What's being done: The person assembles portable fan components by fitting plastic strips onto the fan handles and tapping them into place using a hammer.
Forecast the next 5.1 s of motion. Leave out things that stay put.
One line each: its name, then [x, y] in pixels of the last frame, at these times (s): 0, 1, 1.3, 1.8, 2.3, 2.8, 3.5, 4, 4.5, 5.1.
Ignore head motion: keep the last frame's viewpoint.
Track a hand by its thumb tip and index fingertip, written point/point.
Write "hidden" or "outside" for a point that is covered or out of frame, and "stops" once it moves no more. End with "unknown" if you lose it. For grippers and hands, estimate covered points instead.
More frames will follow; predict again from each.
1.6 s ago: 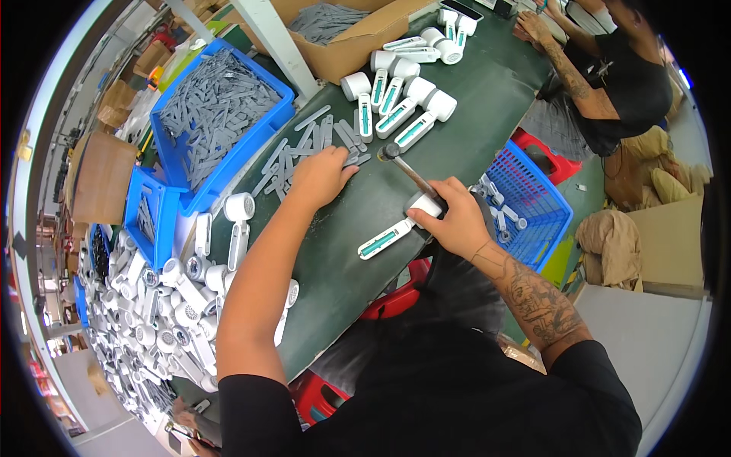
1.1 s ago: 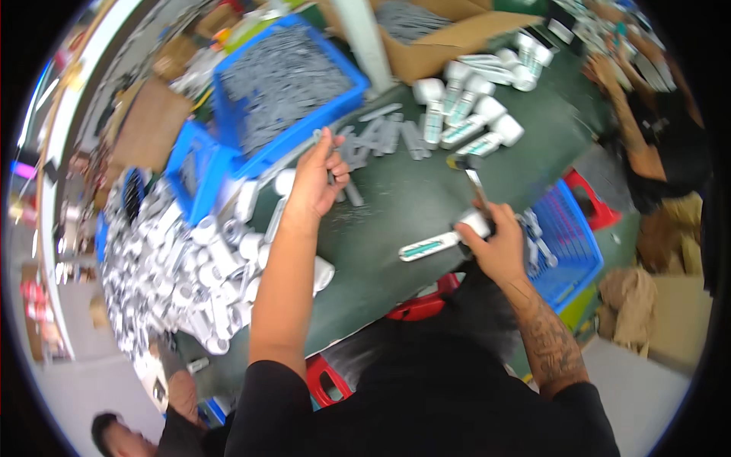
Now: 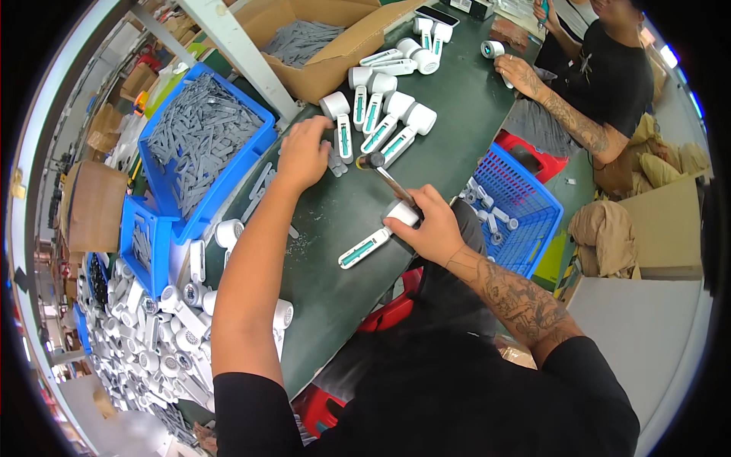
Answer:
small hammer: [391, 183] [363, 167] [365, 168] [390, 201] [390, 219] [373, 242] [376, 220] [383, 235] [415, 193] [444, 128]
white portable fan: [379, 236] [359, 219] [362, 220] [365, 218] [366, 216] [368, 222] [366, 222] [371, 219] [353, 229] [161, 333]
white portable fan: [500, 62] [500, 62] [500, 62] [500, 62] [500, 62] [500, 62] [500, 62] [500, 62] [500, 62] [429, 179]
gray plastic strip: hidden [335, 223] [346, 227] [348, 228] [348, 226] [354, 238] [354, 236] [356, 236] [344, 244] hidden
left hand: [325, 148]/[337, 128] [341, 226]/[338, 214] [353, 227]/[354, 214] [356, 229]/[346, 206] [359, 230]/[345, 207] [354, 251]/[340, 246] [356, 250]/[343, 248] [363, 245]/[351, 236] [346, 258]/[332, 248] [167, 328]/[151, 331]
right hand: [390, 223]/[402, 197] [365, 206]/[379, 178] [365, 208]/[381, 182] [419, 225]/[408, 200] [419, 240]/[406, 217] [411, 255]/[393, 232] [410, 243]/[393, 220] [416, 251]/[398, 226] [419, 214]/[415, 187] [435, 160]/[443, 143]

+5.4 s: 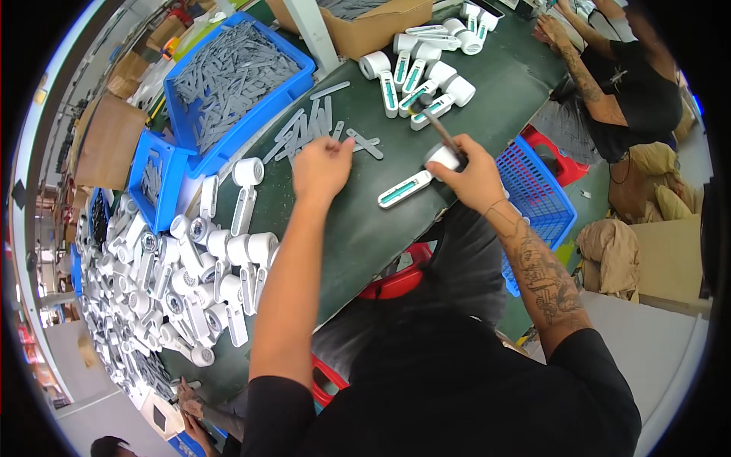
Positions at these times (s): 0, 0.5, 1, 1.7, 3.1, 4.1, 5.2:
small hammer: [441, 130] [413, 127] [392, 130] [411, 180] [457, 117] [429, 138] [386, 140]
white portable fan: [420, 179] [397, 178] [383, 178] [382, 179] [371, 194] hidden hidden
white portable fan: hidden hidden hidden [474, 125] [474, 125] [410, 187] [381, 188]
gray plastic strip: hidden [362, 166] [369, 189] [366, 188] [354, 213] hidden hidden
gray plastic strip: hidden hidden [343, 158] [343, 158] [343, 158] [351, 154] [361, 203]
left hand: [351, 145]/[338, 150] [368, 169]/[362, 149] [374, 185]/[372, 179] [376, 186]/[368, 174] [352, 228]/[338, 214] [346, 156]/[337, 150] [373, 198]/[369, 192]
right hand: [432, 167]/[451, 150] [404, 167]/[425, 148] [386, 169]/[407, 150] [438, 204]/[428, 178] [455, 133]/[454, 106] [424, 167]/[442, 158] [404, 173]/[410, 151]

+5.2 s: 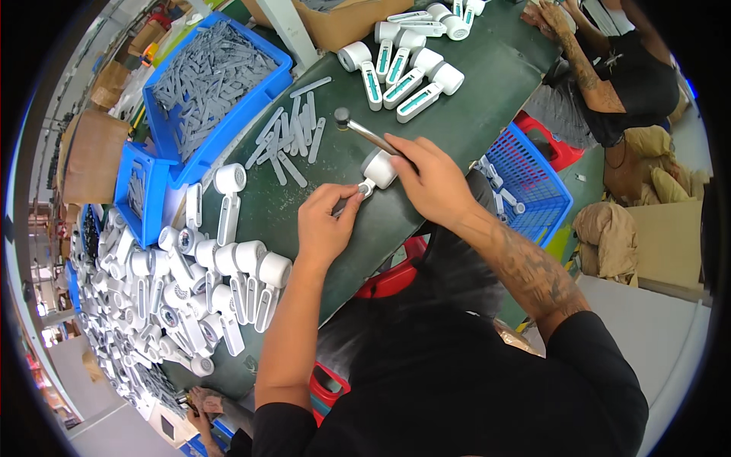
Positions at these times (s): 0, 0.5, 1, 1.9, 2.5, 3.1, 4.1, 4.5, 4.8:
small hammer: [370, 135] [393, 190] [378, 203] [469, 65] [434, 102] [397, 149] [370, 145] [370, 144] [422, 154]
white portable fan: [367, 186] [366, 187] [361, 188] [215, 241] hidden hidden hidden hidden hidden
white portable fan: [431, 93] [431, 93] [431, 93] [431, 93] [422, 139] [398, 184] [381, 177] stops
gray plastic strip: [348, 201] [351, 199] [350, 204] [223, 255] hidden hidden hidden hidden hidden
left hand: [360, 196]/[356, 190] [363, 196]/[354, 191] [353, 214]/[341, 208] [224, 271]/[207, 266] [227, 188]/[223, 183] [304, 155]/[305, 149] [363, 183]/[363, 176] [372, 186]/[371, 175] [374, 187]/[372, 178]
right hand: [391, 169]/[396, 145] [425, 217]/[411, 189] [419, 222]/[399, 196] [470, 84]/[473, 72] [444, 126]/[440, 101] [413, 170]/[407, 143] [391, 168]/[383, 142] [394, 167]/[387, 139] [443, 186]/[434, 151]

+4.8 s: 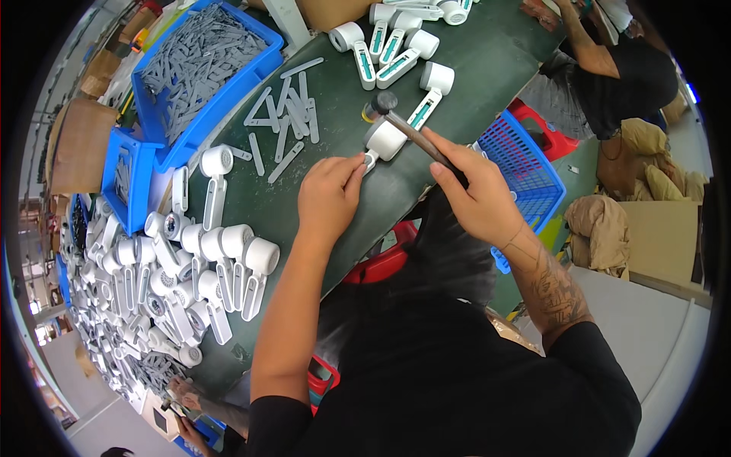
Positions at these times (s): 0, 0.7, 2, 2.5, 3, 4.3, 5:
small hammer: [413, 135] [403, 157] [458, 57] [415, 83] [401, 120] [387, 163] [367, 188]
white portable fan: [370, 158] [371, 158] [221, 213] [163, 259] hidden hidden hidden
white portable fan: [429, 101] [429, 101] [429, 101] [400, 130] [388, 171] [359, 165] [354, 167]
gray plastic strip: [360, 169] [360, 170] [226, 233] hidden hidden hidden hidden
gray plastic strip: [239, 153] [239, 153] [239, 153] [239, 153] [244, 153] [344, 177] [339, 181]
left hand: [363, 169]/[361, 160] [363, 171]/[357, 163] [229, 252]/[213, 246] [177, 250]/[161, 247] [234, 157]/[241, 149] [355, 176]/[344, 159] [340, 196]/[326, 190]
right hand: [435, 168]/[426, 131] [427, 189]/[414, 150] [460, 77]/[462, 61] [421, 113]/[423, 87] [406, 154]/[412, 121] [417, 190]/[403, 159] [408, 209]/[386, 180]

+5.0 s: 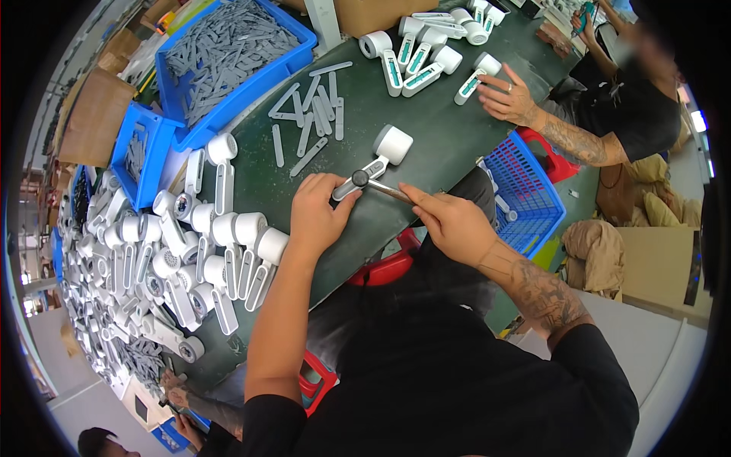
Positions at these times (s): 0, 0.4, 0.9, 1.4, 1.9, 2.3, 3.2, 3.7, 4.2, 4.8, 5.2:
small hammer: [386, 189] [366, 187] [475, 64] [454, 92] [387, 125] [378, 126] [407, 163] [401, 174] [360, 207] [460, 144] [443, 118]
white portable fan: [376, 167] [375, 166] [198, 220] hidden hidden hidden hidden hidden hidden hidden hidden
white portable fan: [476, 80] [476, 80] [454, 90] [430, 125] [386, 164] [382, 163] [376, 165] [374, 170] [373, 166] stops
gray plastic strip: [358, 181] [359, 178] [193, 246] hidden hidden hidden hidden hidden hidden hidden hidden
gray plastic strip: [308, 157] [308, 157] [308, 157] [308, 157] [353, 158] [359, 176] [359, 177] [356, 184] [359, 179] [353, 179] [353, 179]
left hand: [357, 196]/[344, 188] [359, 191]/[339, 171] [191, 259]/[182, 250] [203, 226]/[193, 219] [347, 165]/[347, 155] [365, 176]/[362, 167] [367, 174]/[353, 157] [358, 197]/[346, 189] [360, 194]/[335, 175] [226, 214]/[141, 109] unknown
right hand: [422, 213]/[405, 183] [400, 211]/[382, 182] [475, 86]/[483, 72] [451, 107]/[456, 96] [397, 148]/[401, 131] [390, 148]/[392, 132] [433, 187]/[422, 163] [426, 195]/[413, 171] [397, 218]/[383, 198] [450, 174]/[453, 169] [448, 137]/[455, 138]

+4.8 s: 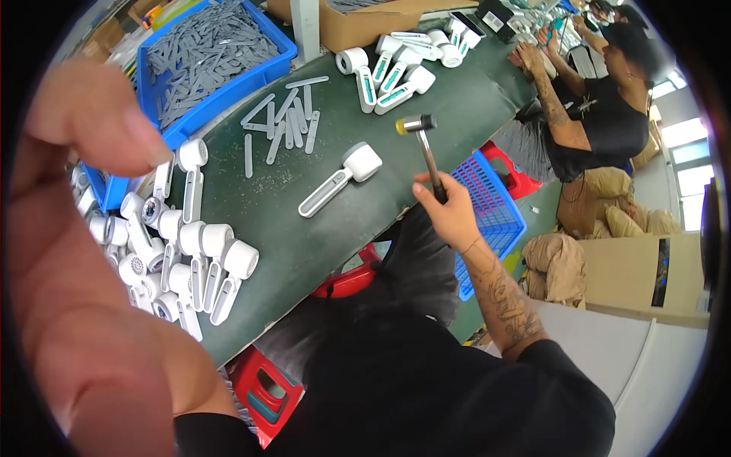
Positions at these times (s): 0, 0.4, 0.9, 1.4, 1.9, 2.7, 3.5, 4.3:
small hammer: [429, 158] [414, 133] [409, 122] [418, 135] [425, 86] [383, 132] [374, 132] [376, 131]
white portable fan: [340, 179] [340, 179] [340, 179] [323, 171] [91, 334] hidden hidden hidden
white portable fan: hidden hidden [456, 91] [456, 91] [415, 113] [368, 174] [356, 175] [356, 174]
gray plastic strip: [324, 193] [324, 193] [324, 193] [306, 189] hidden hidden hidden hidden
right hand: [418, 186]/[421, 181] [418, 151]/[425, 152] [425, 133]/[431, 130] [436, 147]/[437, 144] [424, 97]/[427, 84] [379, 165]/[394, 154] [370, 168]/[387, 157] [369, 167]/[386, 157]

